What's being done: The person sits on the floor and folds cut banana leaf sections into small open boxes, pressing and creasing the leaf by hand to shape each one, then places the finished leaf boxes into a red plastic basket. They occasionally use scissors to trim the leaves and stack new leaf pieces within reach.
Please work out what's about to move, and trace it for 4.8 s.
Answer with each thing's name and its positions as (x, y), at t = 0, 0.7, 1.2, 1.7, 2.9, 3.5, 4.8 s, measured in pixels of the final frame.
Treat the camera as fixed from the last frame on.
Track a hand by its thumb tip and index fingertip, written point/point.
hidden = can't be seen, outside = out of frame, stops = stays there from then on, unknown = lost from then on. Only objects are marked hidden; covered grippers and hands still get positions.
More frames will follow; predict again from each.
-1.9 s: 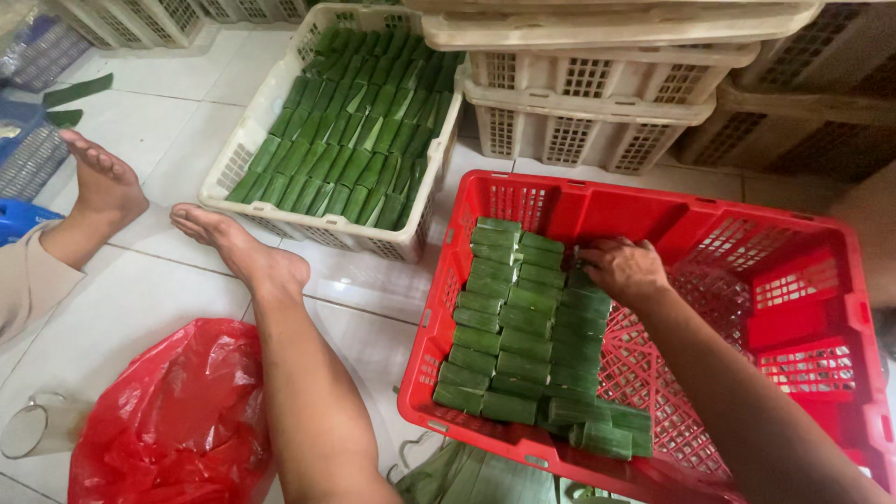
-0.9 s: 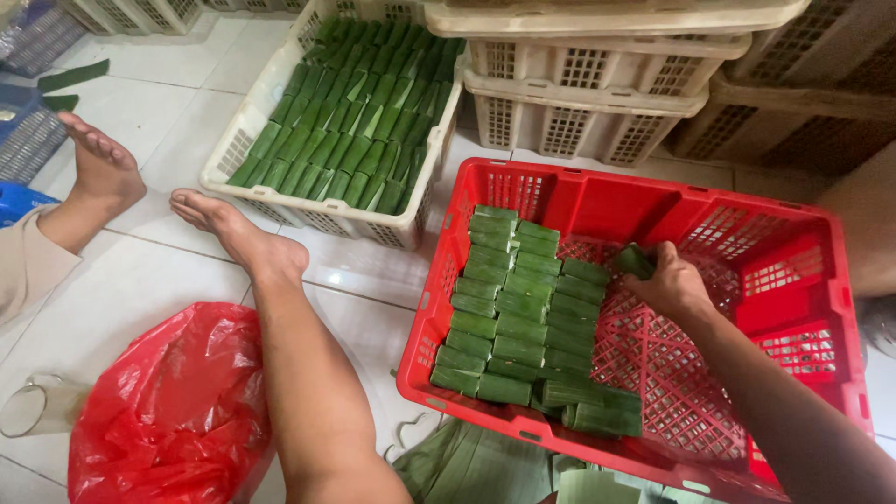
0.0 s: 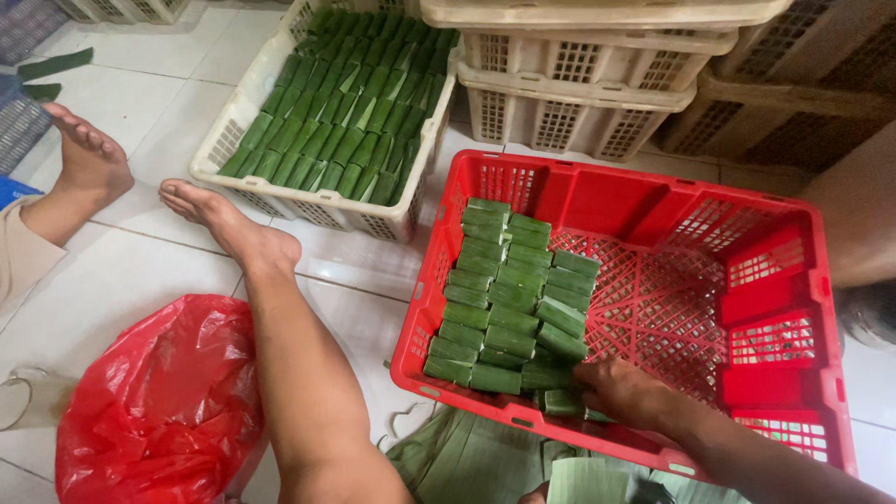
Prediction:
small banana leaf roll: hidden (600, 383) (605, 486) (575, 501) outside hidden hidden
narrow banana leaf strip: (588, 483) (582, 481) (582, 501) outside outside outside (631, 442)
left hand: (175, 196)/(174, 201) (178, 197)/(179, 202) (557, 476)/(567, 468) (559, 470)/(562, 454) (555, 484)/(581, 486) outside (599, 451)/(586, 454)
right hand: (592, 398)/(588, 384) (602, 407)/(587, 370) (619, 503)/(617, 454) outside outside outside (647, 454)/(657, 432)

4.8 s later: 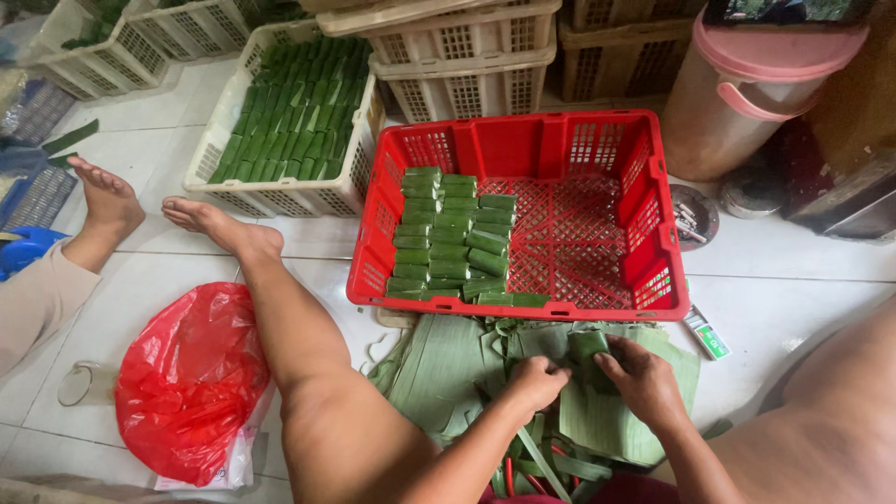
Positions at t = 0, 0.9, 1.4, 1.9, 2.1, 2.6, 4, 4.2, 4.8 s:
narrow banana leaf strip: (589, 353) (569, 393) hidden hidden hidden hidden hidden hidden hidden
wide banana leaf sheet: (610, 406) (543, 397) (540, 414) (522, 407) (528, 409) (535, 412) (537, 481) stops
left hand: (568, 370)/(559, 376) (509, 400)/(529, 386) (544, 431)/(543, 405) (543, 432)/(542, 401) (545, 437)/(528, 377) (541, 419)/(538, 396) (524, 421)/(528, 417) (521, 420)/(528, 418) (536, 425)/(533, 433)
right hand: (601, 358)/(611, 341) (591, 394)/(586, 380) (571, 427)/(559, 407) (557, 449)/(551, 402) (539, 457)/(548, 399) (561, 436)/(568, 402) (556, 436)/(561, 423) (561, 438)/(558, 428) (560, 425)/(559, 428)

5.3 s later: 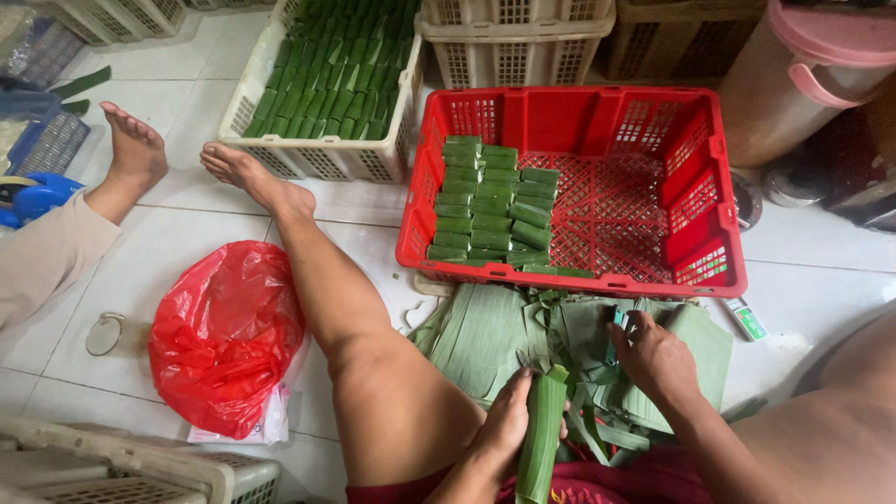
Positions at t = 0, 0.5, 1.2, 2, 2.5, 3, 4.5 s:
wide banana leaf sheet: (542, 437) (538, 447) (548, 482) (536, 468) (582, 396) (590, 455) (587, 483)
teal and black stapler: (617, 333) (608, 371) (601, 464) (618, 441) (644, 458) (645, 444) (642, 455)
left hand: (522, 368)/(554, 391) (542, 386)/(551, 398) (576, 431)/(566, 427) (564, 412)/(575, 420) (563, 409)/(567, 367) (582, 427)/(585, 411) (589, 442)/(590, 440)
right hand: (610, 331)/(631, 326) (600, 392)/(610, 374) (588, 490)/(588, 417) (591, 451)/(589, 406) (618, 453)/(615, 411) (614, 427)/(615, 414) (608, 448)/(612, 444)

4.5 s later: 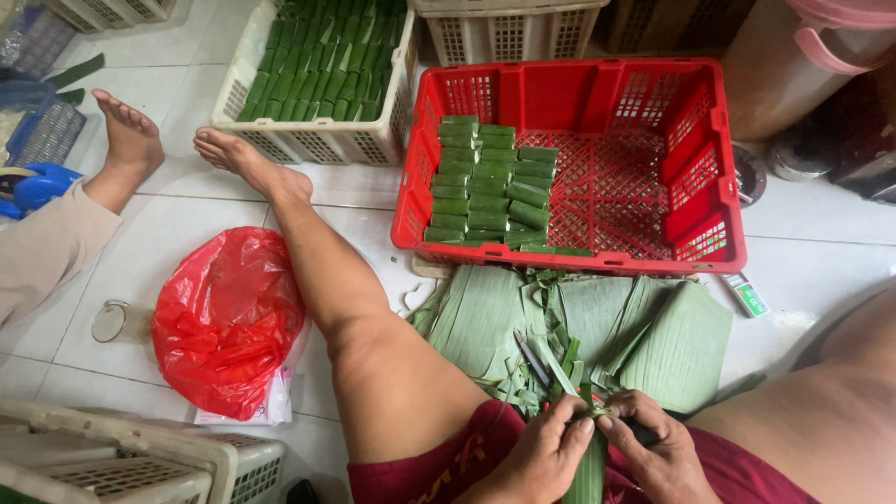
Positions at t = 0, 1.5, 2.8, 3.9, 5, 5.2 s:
wide banana leaf sheet: (587, 459) (544, 467) (496, 383) (491, 396) hidden hidden
teal and black stapler: (641, 431) (582, 452) (565, 299) stops
red-handled scissors: (536, 364) (536, 364) (575, 407) (570, 401) (554, 383) (555, 385)
left hand: (588, 419)/(589, 418) (560, 424)/(558, 428) (495, 351)/(504, 354) (500, 372)/(494, 356) (477, 298)/(448, 279) (477, 296)/(456, 283)
right hand: (607, 425)/(612, 422) (570, 465)/(573, 425) (569, 419)/(583, 394) (571, 405)/(587, 386) (573, 406)/(571, 384) (573, 405)/(571, 386)

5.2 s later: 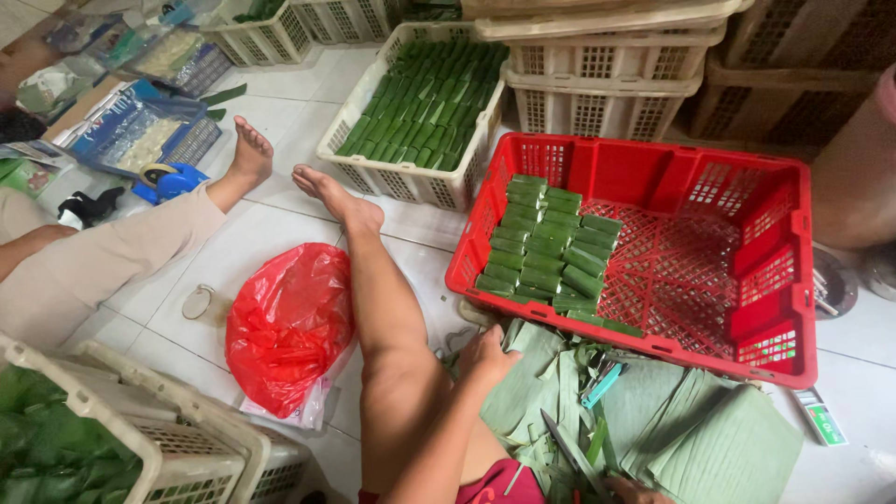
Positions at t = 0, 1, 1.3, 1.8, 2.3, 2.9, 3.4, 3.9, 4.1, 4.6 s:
red-handled scissors: (584, 466) hidden hidden hidden hidden hidden hidden hidden hidden outside
small banana leaf roll: (601, 224) (601, 224) (601, 224) (601, 224) (601, 224) (607, 234) (586, 417) (593, 415) (592, 421) (591, 440)
narrow banana leaf strip: (518, 367) (578, 402) (585, 410) (583, 405) (569, 392) (578, 394) (590, 439) (600, 433) (617, 421) (603, 428)
left hand: (519, 353)/(500, 334) (552, 369)/(565, 364) (557, 374)/(566, 366) (555, 387)/(569, 380) (313, 156)/(307, 162) (301, 152)/(296, 160) (566, 403)/(578, 407) (585, 406)/(594, 399) (595, 407)/(623, 412) (589, 417)/(607, 412)
right hand: (602, 493)/(603, 472) (618, 412)/(622, 390) (589, 394)/(617, 376) (593, 389)/(590, 385) (628, 268)/(633, 258) (614, 253)/(634, 236) (597, 438)/(603, 406) (632, 472)/(627, 447) (634, 440)/(648, 432) (608, 471)/(617, 432)

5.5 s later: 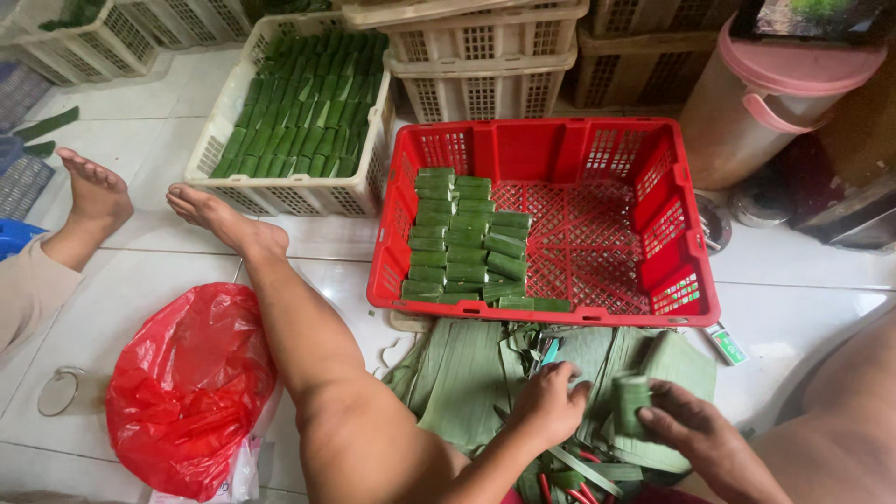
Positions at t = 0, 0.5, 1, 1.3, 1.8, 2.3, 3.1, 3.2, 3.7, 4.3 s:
narrow banana leaf strip: (631, 405) (690, 356) (634, 366) (610, 372) (591, 376) (569, 399) hidden hidden hidden hidden
wide banana leaf sheet: (675, 389) (656, 405) (611, 403) (613, 407) (591, 391) (593, 399) (563, 418) (574, 427) (545, 434) (537, 417)
left hand: (591, 386)/(577, 377) (616, 372)/(605, 370) (550, 362)/(538, 350) (566, 368)/(555, 372) (551, 359)/(551, 365) (526, 367)/(540, 377) (526, 396)/(541, 374) (551, 416)/(548, 378) (541, 436)/(543, 407) (543, 436)/(514, 369)
right hand: (646, 414)/(639, 390) (703, 369)/(700, 351) (644, 376)/(643, 361) (619, 375)/(621, 364) (601, 382)/(605, 370) (586, 400)/(563, 385) (580, 406)/(578, 395) (577, 420)/(572, 397) (593, 429)/(585, 407) (543, 463)/(551, 411)

